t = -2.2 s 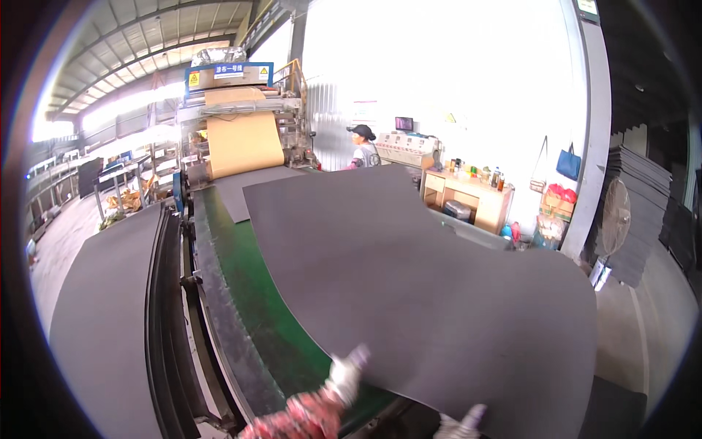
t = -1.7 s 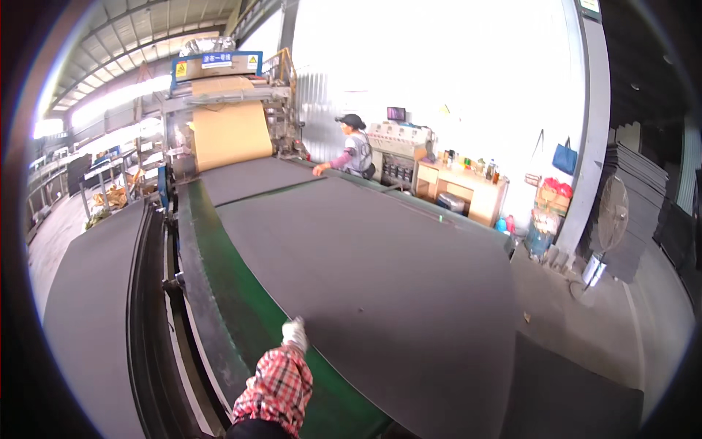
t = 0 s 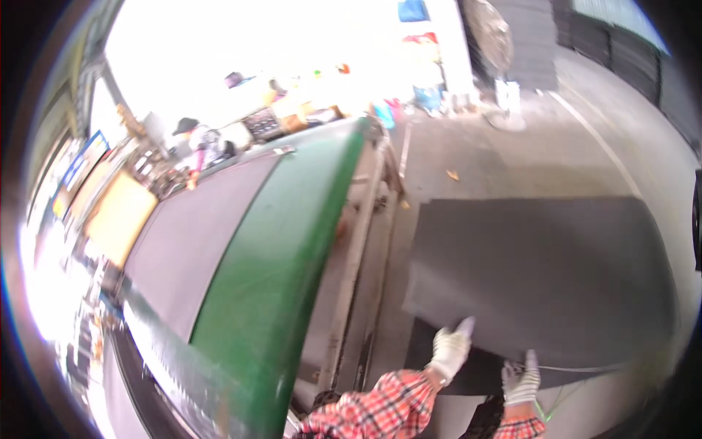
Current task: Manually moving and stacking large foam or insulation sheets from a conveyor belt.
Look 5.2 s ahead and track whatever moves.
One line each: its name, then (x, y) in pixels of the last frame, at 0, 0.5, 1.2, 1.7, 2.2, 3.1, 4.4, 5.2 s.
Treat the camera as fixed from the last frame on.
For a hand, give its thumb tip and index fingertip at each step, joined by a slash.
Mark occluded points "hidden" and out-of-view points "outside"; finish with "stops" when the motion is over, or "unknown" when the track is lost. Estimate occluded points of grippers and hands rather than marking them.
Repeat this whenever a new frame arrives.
large dark gray foam sheet: (537, 280) (257, 316) (174, 332) (134, 336) (197, 317) (186, 229) stops
large dark gray foam sheet: (477, 373) (477, 373) (477, 373) (477, 373) (477, 373) (515, 299) (267, 307) (228, 286)
left hand: (476, 323)/(475, 323) (146, 315)/(149, 304) (287, 369)/(293, 360) (294, 380)/(304, 372) (243, 360)/(242, 358) outside (235, 367)/(245, 358) (236, 332)/(243, 330)

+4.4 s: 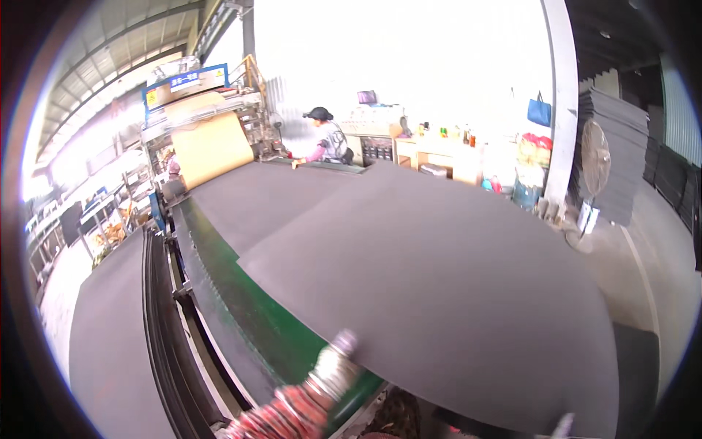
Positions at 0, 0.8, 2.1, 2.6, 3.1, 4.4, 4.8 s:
large dark gray foam sheet: (433, 291) (374, 260) (243, 187) stops
large dark gray foam sheet: (638, 373) (638, 373) (544, 382) (538, 368) (562, 361) (480, 293) (434, 273)
left hand: (350, 333)/(358, 330) (315, 308)/(320, 309) (435, 395)/(435, 377) (445, 392)/(424, 391) (482, 401)/(469, 407) (384, 224)/(379, 200) (375, 355)/(379, 349)
right hand: (559, 426)/(569, 413) (528, 395)/(531, 383) outside (462, 435)/(452, 437) (519, 437)/outside unknown

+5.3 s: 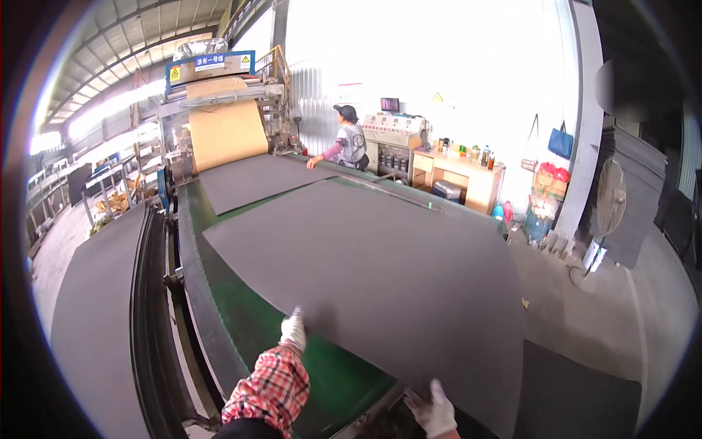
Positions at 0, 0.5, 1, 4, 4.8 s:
large dark gray foam sheet: (378, 274) (379, 292) (374, 297) (264, 176) (264, 176)
large dark gray foam sheet: (576, 395) (546, 412) (542, 412) (396, 269) (262, 192)
left hand: (305, 314)/(310, 317) (300, 319)/(283, 313) (345, 386)/(368, 366) (334, 311)/(338, 312) (342, 335)/(330, 320)
right hand: (440, 381)/(424, 380) outside outside (423, 401)/(438, 384) (407, 427)/(391, 424)

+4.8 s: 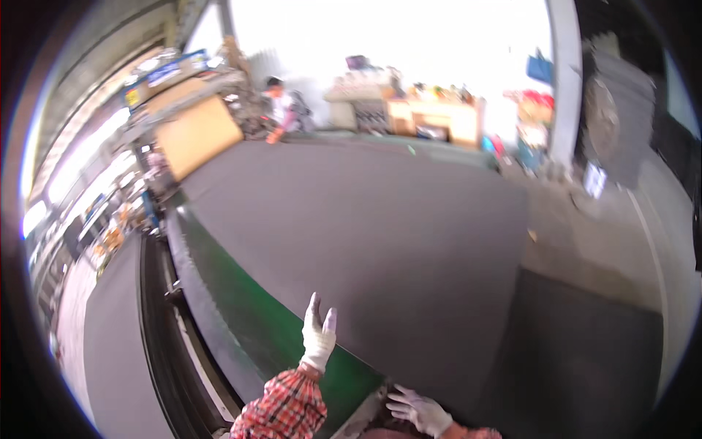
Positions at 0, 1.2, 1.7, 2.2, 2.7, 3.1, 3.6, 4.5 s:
large dark gray foam sheet: (576, 357) (615, 344) (493, 296) (395, 265) (365, 240) (354, 240) (402, 259) (240, 176)
large dark gray foam sheet: hidden (617, 369) (617, 369) (617, 369) (617, 369) (617, 369) (617, 369) (595, 320)
left hand: (327, 312)/(312, 298) (549, 376)/(564, 364) (240, 281)/(247, 276) (336, 333)/(338, 328) (350, 327)/(359, 323) (372, 354)/(380, 348) (354, 359)/(337, 340) (447, 435)/(443, 410)
right hand: (419, 396)/(403, 395) (579, 426)/(581, 424) (610, 424)/(605, 413) (569, 400)/(559, 387) (509, 411)/(523, 393) (525, 409)/(512, 397) (486, 411)/(491, 400) (562, 371)/(561, 374)

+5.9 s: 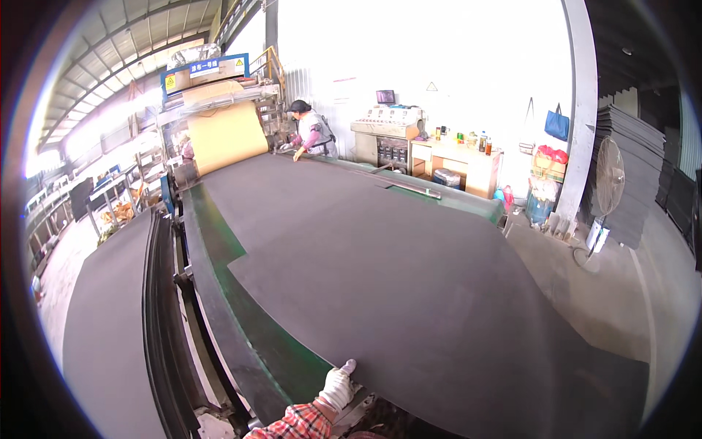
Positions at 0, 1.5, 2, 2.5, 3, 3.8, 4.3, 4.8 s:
large dark gray foam sheet: (400, 302) (433, 281) (270, 186) stops
large dark gray foam sheet: (603, 395) (603, 395) (603, 395) (586, 350) (616, 350) (464, 298) (399, 285) (394, 267)
left hand: (355, 361)/(359, 359) (323, 329)/(311, 316) outside outside/(373, 438) (541, 390)/(535, 382) (339, 322)/(352, 323) (361, 353)/(364, 349) (324, 310)/(329, 311)
right hand: (548, 438)/(544, 428) (444, 432)/(433, 429) outside outside (542, 429)/(544, 424) outside outside/(558, 436) (560, 413)/(575, 397)

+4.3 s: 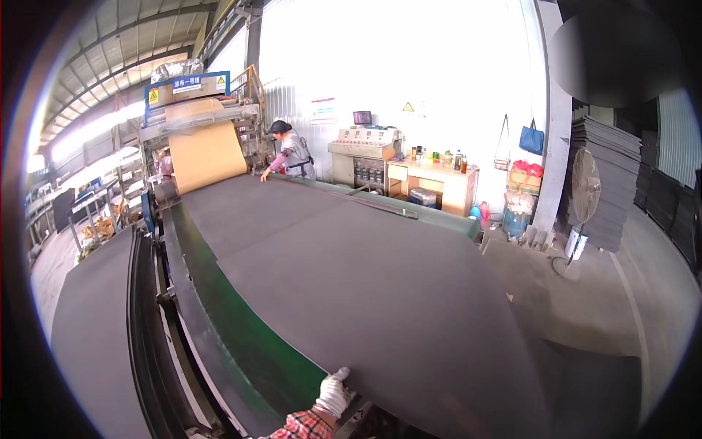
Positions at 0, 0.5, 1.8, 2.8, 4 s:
large dark gray foam sheet: (384, 302) (371, 282) (257, 202) stops
large dark gray foam sheet: (598, 390) (598, 390) (598, 390) (595, 358) (398, 305)
left hand: (349, 370)/(352, 366) (310, 329)/(315, 330) outside (529, 405)/(532, 396) (345, 364)/(348, 361)
right hand: outside/(554, 436) (553, 413)/(566, 396) outside outside/(536, 436) outside/(515, 433)

